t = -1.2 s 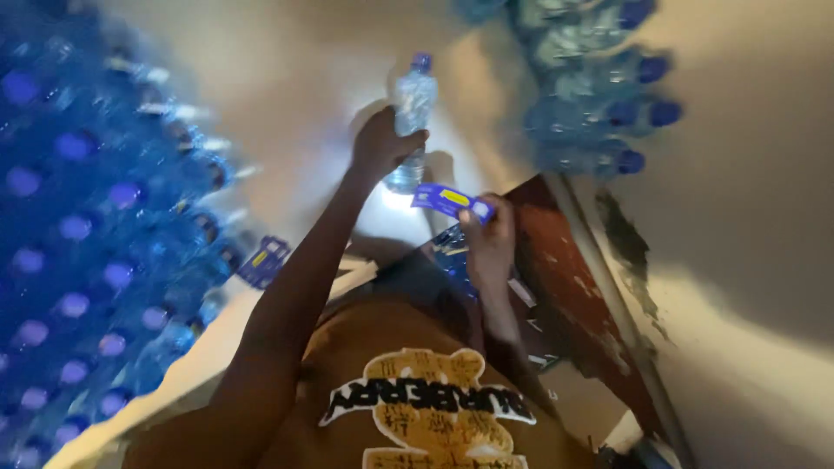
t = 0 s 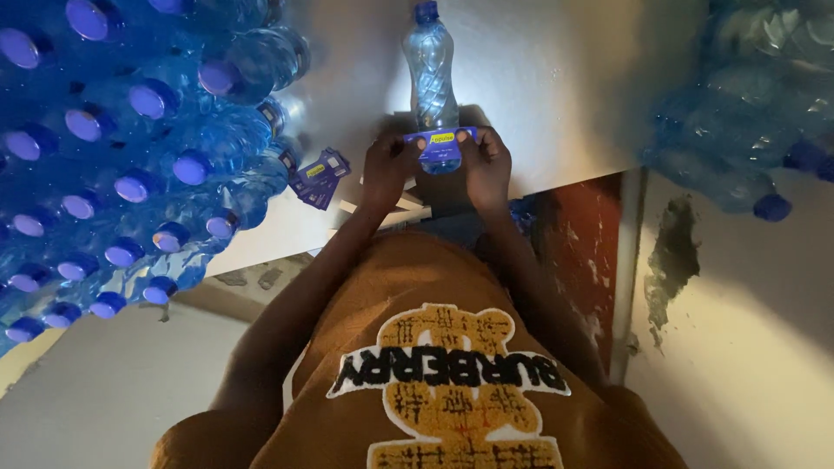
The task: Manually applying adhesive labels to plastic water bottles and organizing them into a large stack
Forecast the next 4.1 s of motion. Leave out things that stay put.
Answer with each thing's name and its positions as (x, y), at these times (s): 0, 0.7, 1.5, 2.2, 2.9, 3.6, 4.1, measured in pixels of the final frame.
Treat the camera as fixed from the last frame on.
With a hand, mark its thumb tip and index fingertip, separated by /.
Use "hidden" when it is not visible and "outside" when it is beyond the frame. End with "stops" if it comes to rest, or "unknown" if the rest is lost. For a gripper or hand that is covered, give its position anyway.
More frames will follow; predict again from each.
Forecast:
clear plastic water bottle with blue cap: (433, 89) (431, 92) (405, 94) (366, 102) (279, 128) stops
purple and yellow adhesive label: (439, 142) (435, 141) (392, 135) (350, 164) hidden hidden hidden
purple and yellow adhesive label: hidden hidden hidden hidden (315, 186) (352, 206) (379, 221)
left hand: (431, 138)/(422, 145) (421, 132)/(416, 129) (362, 124)/(367, 118) (328, 140)/(344, 146) (303, 218)/(304, 207) (334, 201)/(335, 185) (381, 235)/(373, 212)
right hand: (460, 130)/(468, 149) (453, 131)/(465, 117) (389, 98)/(391, 88) (348, 127)/(351, 94) (327, 178)/(330, 147) (358, 207)/(345, 212) (385, 227)/(381, 228)

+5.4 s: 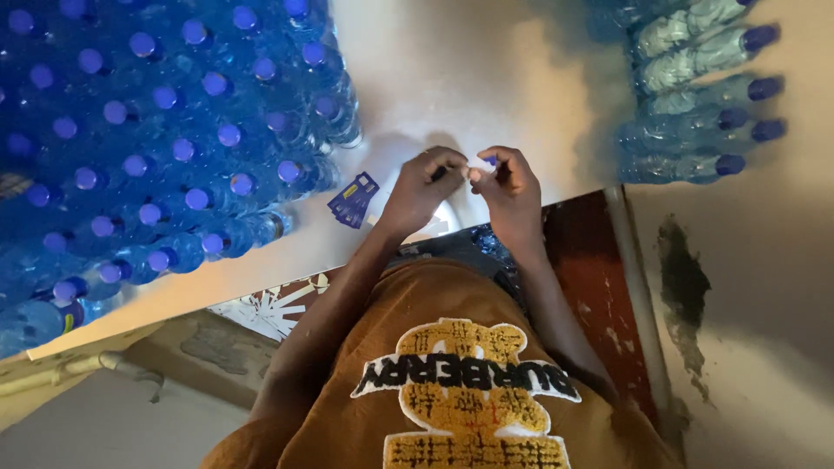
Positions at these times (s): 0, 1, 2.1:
purple and yellow adhesive label: (481, 165) (590, 178) (456, 158)
left hand: (462, 165)/(465, 164) (627, 157)/(638, 119) (440, 143)/(432, 150)
right hand: (477, 174)/(484, 160) (619, 202)/(628, 204) (478, 156)/(482, 161)

